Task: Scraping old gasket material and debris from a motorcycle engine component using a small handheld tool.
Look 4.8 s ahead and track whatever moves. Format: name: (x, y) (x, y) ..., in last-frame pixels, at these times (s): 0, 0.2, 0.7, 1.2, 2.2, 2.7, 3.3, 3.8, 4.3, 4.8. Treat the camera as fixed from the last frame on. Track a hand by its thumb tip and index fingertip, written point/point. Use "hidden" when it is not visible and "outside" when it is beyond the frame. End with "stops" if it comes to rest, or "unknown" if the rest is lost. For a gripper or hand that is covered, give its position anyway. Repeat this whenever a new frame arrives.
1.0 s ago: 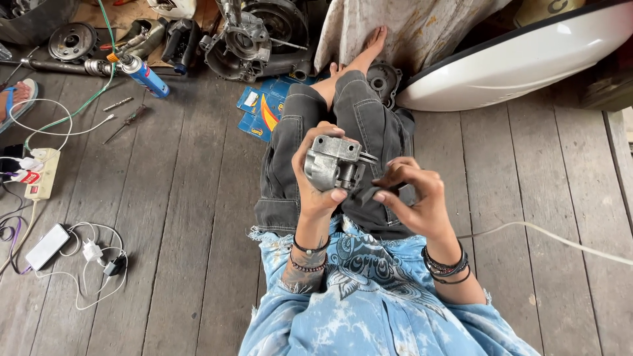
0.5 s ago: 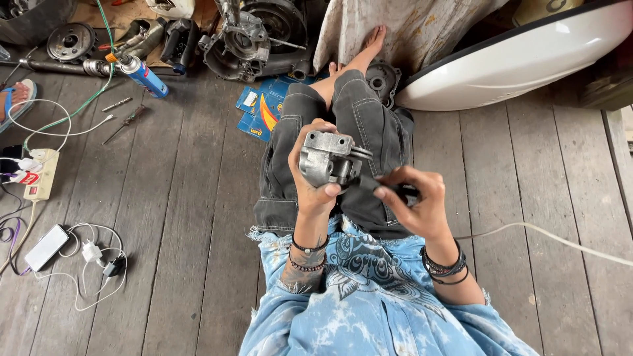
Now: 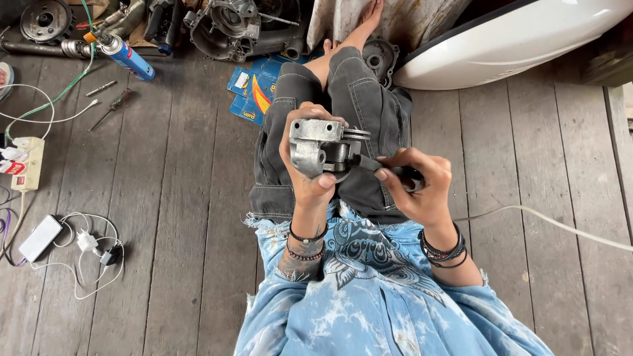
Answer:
grey metal engine cover: (320, 148) (318, 146) (319, 148) (324, 147) (308, 152) (326, 110) (338, 128) (337, 130) (342, 136) (343, 130)
black handheld brush: (388, 172) (383, 178) (388, 173) (394, 169) (381, 172) (389, 160) (414, 149) (418, 149) (410, 152) (410, 151)
left hand: (335, 182)/(317, 115) (332, 183)/(316, 114) (332, 187)/(317, 117) (326, 189)/(319, 115) (298, 197)/(302, 116) (291, 120)/(314, 89) (318, 148)/(327, 99) (321, 142)/(341, 99) (319, 145)/(338, 102) (339, 150)/(336, 107)
right hand: (374, 168)/(382, 172) (372, 173)/(380, 176) (373, 162)/(380, 166) (376, 159)/(382, 162) (370, 166)/(374, 169) (375, 151)/(376, 146) (376, 174)/(396, 146) (373, 181)/(392, 157) (379, 184)/(392, 152) (375, 178)/(391, 150)

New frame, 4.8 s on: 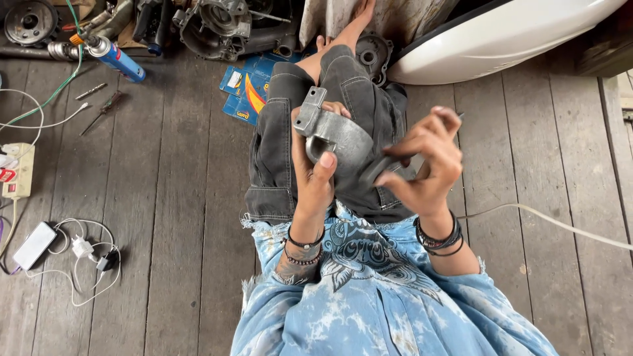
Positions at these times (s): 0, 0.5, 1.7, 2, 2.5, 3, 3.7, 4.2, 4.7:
grey metal engine cover: (334, 134) (344, 141) (330, 136) (259, 109) (285, 93) (340, 70) outside outside outside
black handheld brush: (404, 153) (422, 133) (509, 114) (534, 132) (498, 134) (440, 64) outside outside outside
left hand: (331, 155)/(327, 110) (352, 166)/(341, 122) (334, 162)/(328, 107) (217, 114)/(246, 80) (253, 96)/(296, 65) (332, 92)/(324, 64) outside outside outside
right hand: (368, 182)/(384, 152) (388, 165)/(403, 134) (502, 127)/(508, 99) (542, 132)/(533, 126) (501, 135)/(491, 131) (456, 75)/(428, 66) outside outside outside

